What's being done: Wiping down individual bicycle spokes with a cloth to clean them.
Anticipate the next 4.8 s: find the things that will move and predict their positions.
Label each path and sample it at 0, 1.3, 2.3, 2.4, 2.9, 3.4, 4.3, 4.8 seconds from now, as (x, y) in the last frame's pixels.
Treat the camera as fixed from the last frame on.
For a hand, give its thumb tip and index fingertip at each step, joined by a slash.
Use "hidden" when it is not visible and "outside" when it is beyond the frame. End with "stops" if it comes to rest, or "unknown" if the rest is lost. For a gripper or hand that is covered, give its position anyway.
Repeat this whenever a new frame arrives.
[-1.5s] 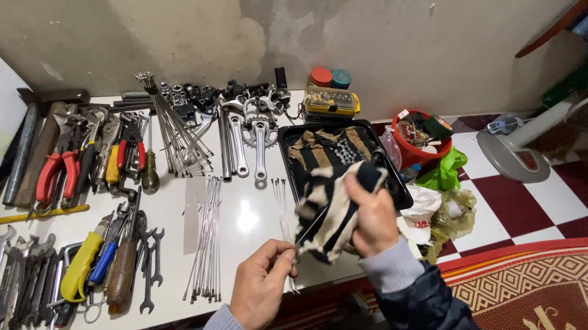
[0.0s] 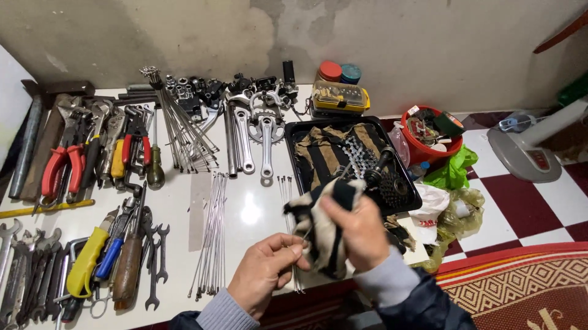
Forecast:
black and cream striped cloth: (324, 225) (368, 216) (363, 207) (361, 208) (347, 215) (327, 229) (346, 215) (322, 242)
thin metal bicycle spoke: (308, 233) (320, 212) (324, 228) (322, 234) (315, 235) (309, 239) (317, 236) (304, 244)
left hand: (298, 249)/(306, 245) (270, 243)/(277, 233) (293, 262)/(299, 264) (294, 265)/(302, 265) (295, 260)/(300, 259) (296, 259)/(302, 255) (302, 267)/(304, 260) (297, 261)/(300, 255)
right hand: (325, 204)/(322, 200) (383, 181)/(377, 172) (379, 181)/(373, 165) (370, 187)/(368, 169) (363, 185)/(364, 174) (330, 206)/(323, 197) (365, 177)/(361, 175) (329, 206)/(329, 202)

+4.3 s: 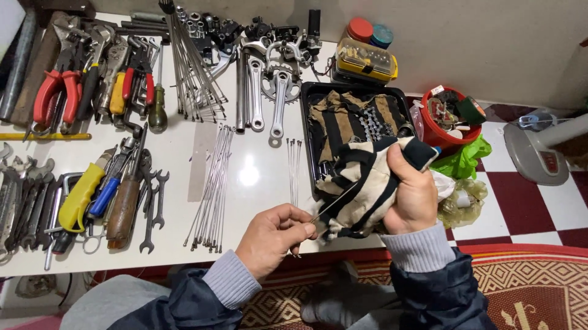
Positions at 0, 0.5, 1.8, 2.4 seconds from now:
black and cream striped cloth: (366, 187) (337, 211) (324, 206) (361, 191)
thin metal bicycle spoke: (331, 204) (316, 210) hidden (327, 211)
right hand: (396, 150)/(390, 147) (352, 175)/(351, 170) (326, 190)/(326, 184) (381, 157)/(382, 156)

